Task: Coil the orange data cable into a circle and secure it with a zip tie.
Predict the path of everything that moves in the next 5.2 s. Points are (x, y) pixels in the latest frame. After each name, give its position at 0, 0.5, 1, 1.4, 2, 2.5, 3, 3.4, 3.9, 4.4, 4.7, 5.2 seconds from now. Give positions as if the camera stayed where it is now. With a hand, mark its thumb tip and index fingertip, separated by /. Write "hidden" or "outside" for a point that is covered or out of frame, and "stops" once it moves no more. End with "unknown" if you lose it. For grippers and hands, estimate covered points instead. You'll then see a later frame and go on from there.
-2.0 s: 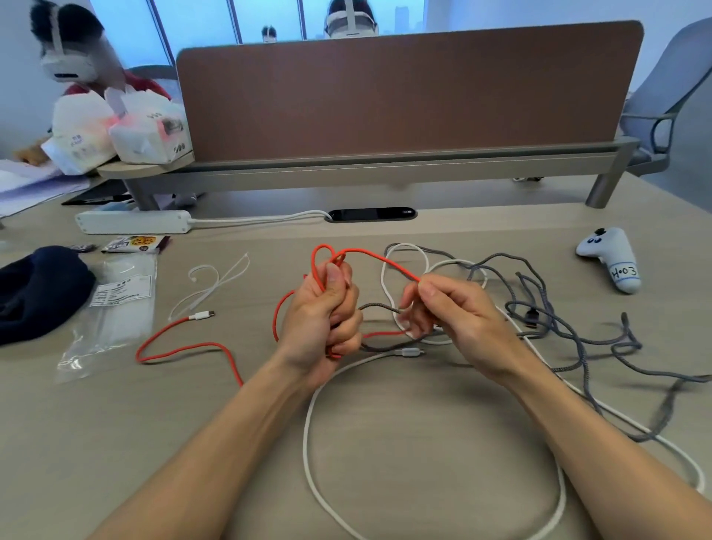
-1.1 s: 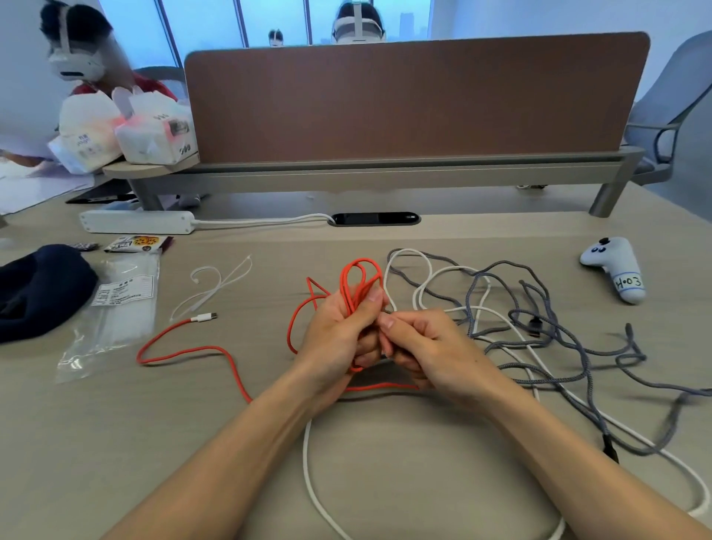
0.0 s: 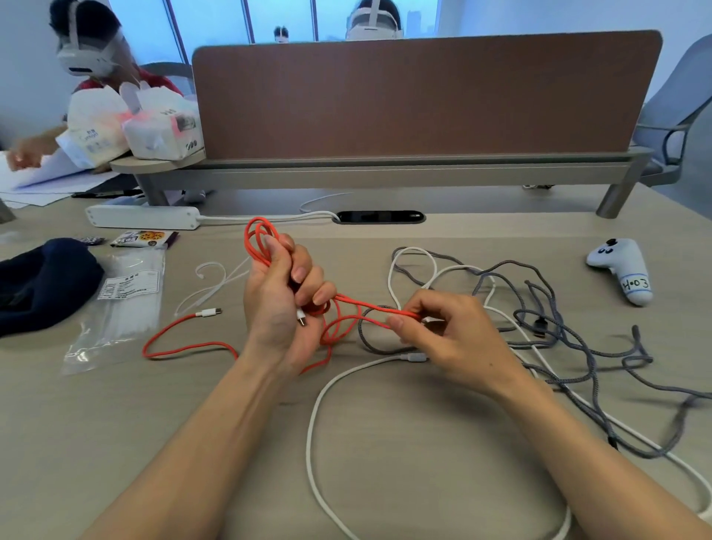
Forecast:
orange data cable: (285, 271) (274, 267) (277, 268) (314, 283) (363, 305) (331, 284) (352, 296) (295, 274) (237, 256) (210, 258) (240, 256) (358, 305)
left hand: (277, 232)/(294, 243) (261, 223)/(277, 247) (267, 228)/(282, 252) (326, 247)/(328, 271) (391, 295)/(385, 330) (348, 263)/(355, 290) (390, 287)/(393, 311) (289, 237)/(306, 256) (229, 218)/(254, 256) (196, 219)/(224, 252) (241, 223)/(262, 256) (391, 308)/(371, 314)
right hand: (384, 316)/(401, 332) (412, 315)/(419, 332) (444, 297)/(457, 321) (441, 271)/(406, 268) (419, 278)/(393, 285) (394, 299)/(392, 334) (378, 314)/(386, 352) (384, 329)/(383, 337) (393, 312)/(395, 323) (408, 295)/(393, 305) (452, 275)/(461, 309) (451, 266)/(420, 281)

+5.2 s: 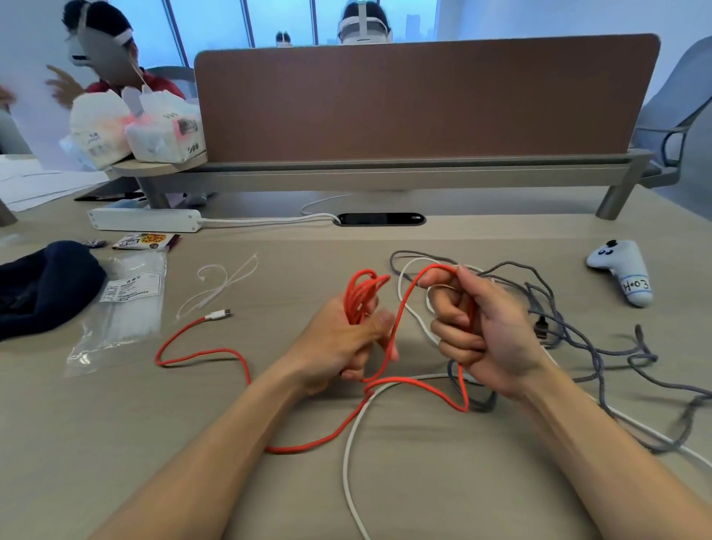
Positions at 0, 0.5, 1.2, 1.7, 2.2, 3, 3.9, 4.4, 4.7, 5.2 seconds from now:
orange data cable: (360, 306) (381, 317) (382, 314) (346, 298) (368, 308) (304, 292) (317, 290) (378, 329) (344, 308) (356, 313)
left hand: (393, 310)/(373, 315) (403, 306)/(402, 344) (401, 307)/(391, 349) (367, 275)/(372, 311) (399, 298)/(400, 322) (300, 245)/(325, 270) (329, 255)/(358, 293) (413, 335)/(393, 357) (372, 284)/(372, 319) (402, 304)/(409, 318)
right hand: (453, 267)/(423, 282) (446, 271)/(414, 288) (445, 271)/(432, 295) (439, 278)/(435, 300) (400, 299)/(402, 338) (404, 361)/(407, 349) (456, 271)/(425, 291) (428, 285)/(406, 316) (417, 295)/(421, 328) (396, 306)/(399, 344)

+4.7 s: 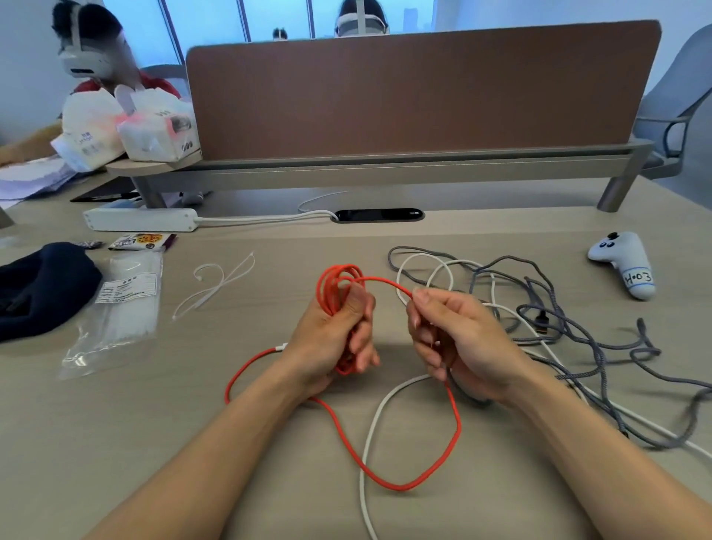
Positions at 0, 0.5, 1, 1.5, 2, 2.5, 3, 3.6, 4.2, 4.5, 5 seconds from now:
orange data cable: (339, 306) (352, 310) (299, 289) (257, 272) (288, 276) (371, 320) (353, 313) (350, 310) (316, 293) (344, 310) (323, 305)
left hand: (368, 281)/(369, 316) (398, 301)/(406, 315) (301, 249)/(326, 261) (260, 232)/(281, 261) (312, 247)/(310, 282) (414, 347)/(393, 343) (385, 300)/(379, 334) (380, 290)/(389, 328) (344, 267)/(343, 296) (386, 288)/(394, 305) (326, 266)/(341, 288)
right hand: (413, 291)/(418, 325) (392, 303)/(396, 341) (372, 344)/(393, 360) (415, 322)/(420, 348) (450, 275)/(415, 292) (431, 287)/(406, 309) (417, 288)/(411, 320) (420, 282)/(414, 318) (399, 302)/(400, 332) (387, 313)/(398, 349) (379, 330)/(380, 354)

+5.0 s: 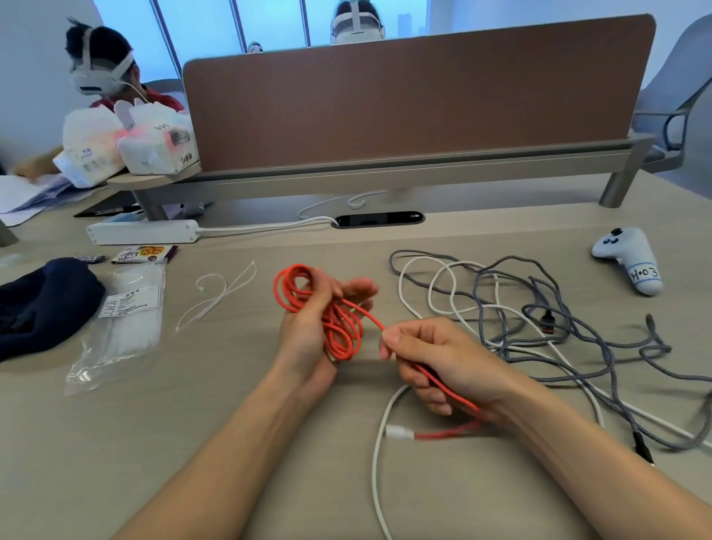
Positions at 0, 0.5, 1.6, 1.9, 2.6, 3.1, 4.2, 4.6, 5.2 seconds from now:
orange data cable: (325, 312) (282, 299) (369, 337) (352, 325) (381, 329) (364, 314) (162, 302) (159, 302) (229, 304)
white zip tie: (226, 291) (226, 291) (226, 291) (226, 291) (226, 291) (226, 291) (223, 291) (227, 286) (320, 249)
left hand: (327, 272)/(342, 294) (283, 252)/(299, 278) (401, 318)/(393, 347) (383, 295)/(369, 330) (408, 339)/(404, 338) (366, 323)/(368, 323) (192, 280)/(172, 303) (188, 276)/(170, 300) (256, 279)/(264, 298)
right hand: (382, 336)/(384, 360) (435, 299)/(432, 328) (411, 300)/(398, 320) (407, 312)/(396, 326) (387, 321)/(401, 327) (332, 304)/(364, 300) (234, 285)/(241, 281) (251, 277)/(246, 276) (313, 252)/(315, 255)

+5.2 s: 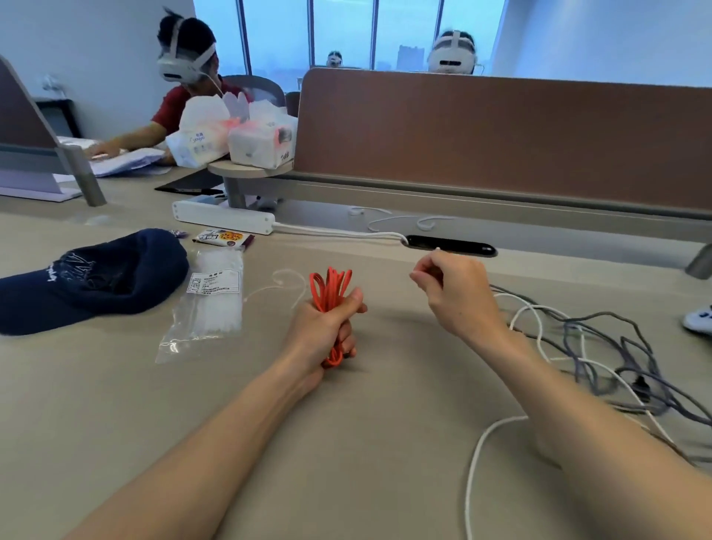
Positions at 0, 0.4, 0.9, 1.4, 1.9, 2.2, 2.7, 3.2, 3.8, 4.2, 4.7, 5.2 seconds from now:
orange data cable: (330, 307) (389, 314) (399, 324) (406, 324) (442, 344) (427, 337) (422, 336) (419, 341) (415, 333) (413, 338) (420, 350) (425, 352)
white zip tie: (426, 271) (448, 320) (460, 327) (497, 318) (458, 320) (436, 333) (437, 333) (435, 330) (429, 335) (409, 319) (419, 323) (422, 322)
left hand: (361, 288)/(363, 308) (417, 304)/(422, 315) (426, 309)/(431, 316) (434, 303)/(426, 323) (455, 315)/(467, 349) (453, 323)/(443, 345) (444, 317)/(437, 347) (456, 338)/(443, 347) (442, 317)/(434, 338) (433, 334)/(437, 342) (422, 357)/(444, 356) (438, 363)/(440, 347)
right hand: (415, 271)/(415, 275) (449, 323)/(449, 316) (454, 330)/(441, 314) (499, 301)/(485, 305) (474, 311)/(461, 307) (459, 322)/(448, 321) (453, 331)/(449, 316) (455, 341)/(444, 316) (445, 340)/(466, 328) (439, 349)/(444, 353) (436, 350)/(440, 349) (444, 345)/(447, 344)

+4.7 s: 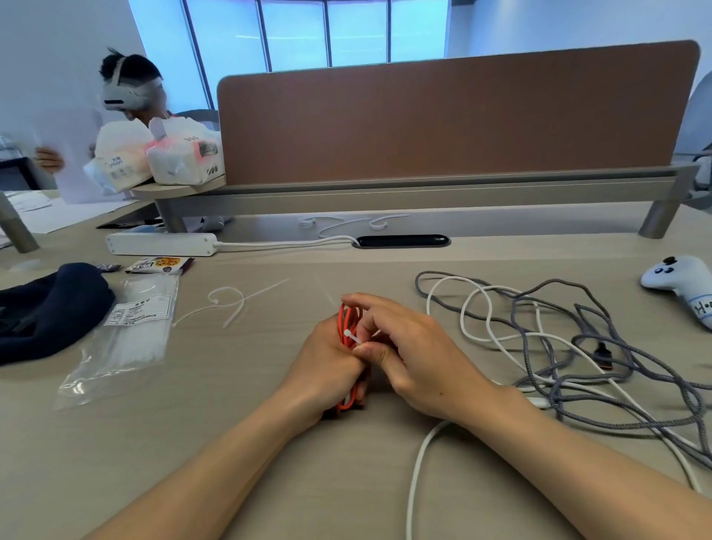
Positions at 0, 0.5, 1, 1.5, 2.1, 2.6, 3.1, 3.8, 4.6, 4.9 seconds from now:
orange data cable: (349, 347) (354, 349) (357, 355) (366, 345) (361, 344) (358, 351) (353, 349) (349, 341) (352, 345) (354, 346)
white zip tie: (342, 317) (343, 315) (349, 327) (386, 317) (381, 325) (373, 332) (375, 323) (368, 318) (371, 323) (371, 324)
left hand: (354, 356)/(374, 350) (368, 359)/(371, 341) (375, 355)/(379, 346) (386, 338)/(394, 279) (377, 330)/(377, 270) (380, 352)/(394, 289) (367, 326)/(393, 293) (357, 313)/(378, 281) (363, 318)/(384, 285) (366, 320)/(387, 287)
right hand: (357, 344)/(363, 342) (363, 336)/(368, 334) (369, 331)/(374, 331) (380, 316)/(391, 321) (386, 322)/(384, 327) (382, 327)/(375, 333) (383, 319)/(379, 327) (387, 325)/(378, 334) (382, 331)/(376, 340) (381, 329)/(374, 340)

